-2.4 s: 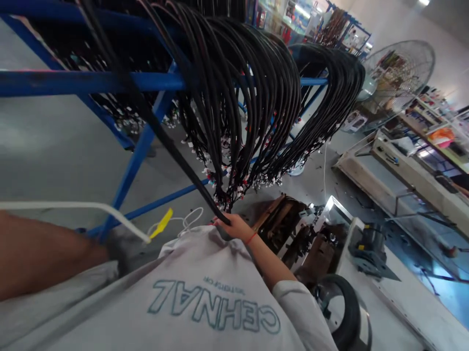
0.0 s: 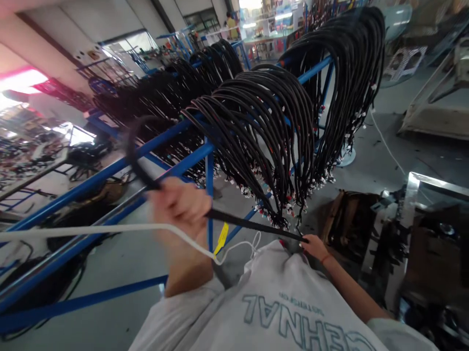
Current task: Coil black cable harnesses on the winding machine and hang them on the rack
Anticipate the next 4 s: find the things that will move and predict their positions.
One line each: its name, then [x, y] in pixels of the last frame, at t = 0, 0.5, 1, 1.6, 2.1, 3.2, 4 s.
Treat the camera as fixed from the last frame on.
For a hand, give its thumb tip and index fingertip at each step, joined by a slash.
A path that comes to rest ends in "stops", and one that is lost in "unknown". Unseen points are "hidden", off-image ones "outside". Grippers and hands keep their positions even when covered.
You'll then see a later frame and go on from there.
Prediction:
black cable harness: [220, 216] [229, 239] [396, 336] outside outside outside [454, 325]
right hand: [300, 242]/[306, 248] [356, 210]/[353, 217] [464, 309]/[440, 296] unknown

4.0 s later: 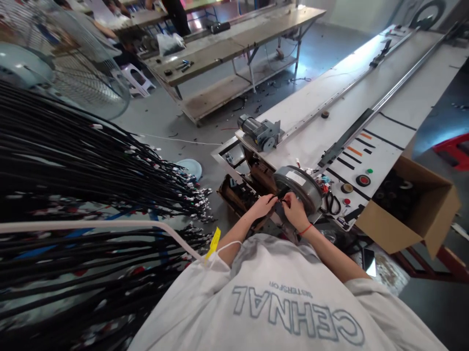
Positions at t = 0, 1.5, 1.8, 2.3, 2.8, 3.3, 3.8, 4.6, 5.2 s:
black cable harness: [281, 200] [305, 165] [299, 164] [289, 179] [279, 195] [268, 212] [264, 212] [270, 211] [270, 212]
sliding clamp with long gray lever: [344, 141] hidden [341, 142] [325, 158] [332, 152] stops
left hand: [278, 198]/[277, 205] [290, 191]/[291, 192] [286, 187]/[286, 186] unknown

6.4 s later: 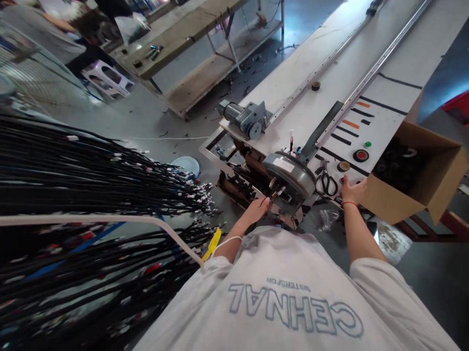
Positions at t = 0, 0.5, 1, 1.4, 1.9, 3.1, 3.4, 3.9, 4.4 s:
black cable harness: [273, 197] [269, 202] [262, 206] [267, 199] [270, 202] [267, 202] [270, 198] [271, 194] [277, 198]
left hand: [271, 199]/[268, 209] [269, 202]/[268, 211] [258, 215]/[256, 221] [267, 206]/[266, 212] [264, 215]/[261, 223] [262, 214]/[261, 220] [266, 205]/[266, 213] [268, 194]/[272, 195] [288, 205]/[287, 210]

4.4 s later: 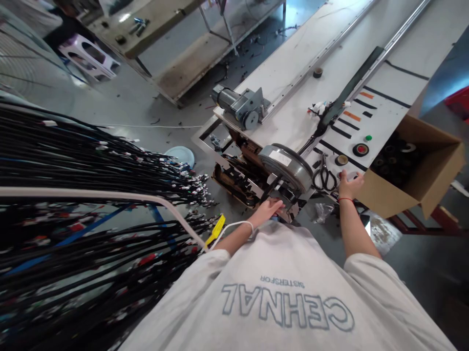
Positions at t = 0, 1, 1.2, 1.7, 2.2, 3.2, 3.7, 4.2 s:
black cable harness: [273, 191] [260, 201] [260, 200] [267, 189] [267, 192] [266, 199] [269, 188] [270, 182]
left hand: [284, 199]/[283, 204] [256, 212]/[252, 217] [253, 212]/[251, 217] [265, 195]/[264, 201] unknown
right hand: [344, 170]/[355, 172] [343, 169]/[355, 171] [344, 169]/[355, 172] [344, 170]/[355, 172] [343, 171]/[354, 172] [344, 171]/[355, 173] [327, 147]/[327, 147] [285, 140]/[282, 153]

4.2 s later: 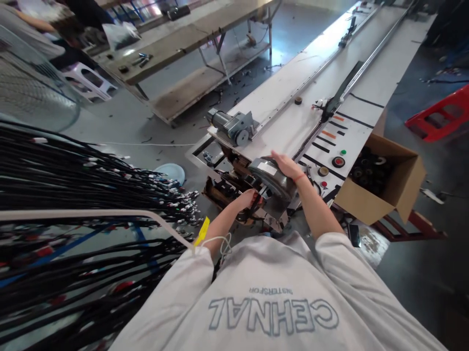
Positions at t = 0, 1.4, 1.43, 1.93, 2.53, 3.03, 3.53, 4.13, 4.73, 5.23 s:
black cable harness: [260, 193] [282, 160] [284, 160] [291, 160] [292, 161] [293, 161] [290, 160] [284, 158] [288, 159] [289, 164]
black-handled scissors: hidden [313, 209] [317, 206] [309, 188] stops
left hand: [261, 188]/[261, 195] [257, 188]/[253, 198] [257, 187]/[256, 198] [266, 185]/[272, 192] [261, 196]/[262, 195] [255, 217]/[251, 224] [259, 194]/[259, 202] [254, 189]/[255, 195] [258, 204]/[258, 202] [249, 219]/[248, 226]
right hand: [271, 154]/[269, 166] [310, 203]/[306, 218] [309, 200]/[308, 214] [319, 172]/[323, 168] [328, 160]/[342, 153] [328, 161]/[343, 153] [317, 159]/[319, 153] [264, 196]/[261, 194] [257, 192]/[253, 184] [325, 183]/[337, 187]

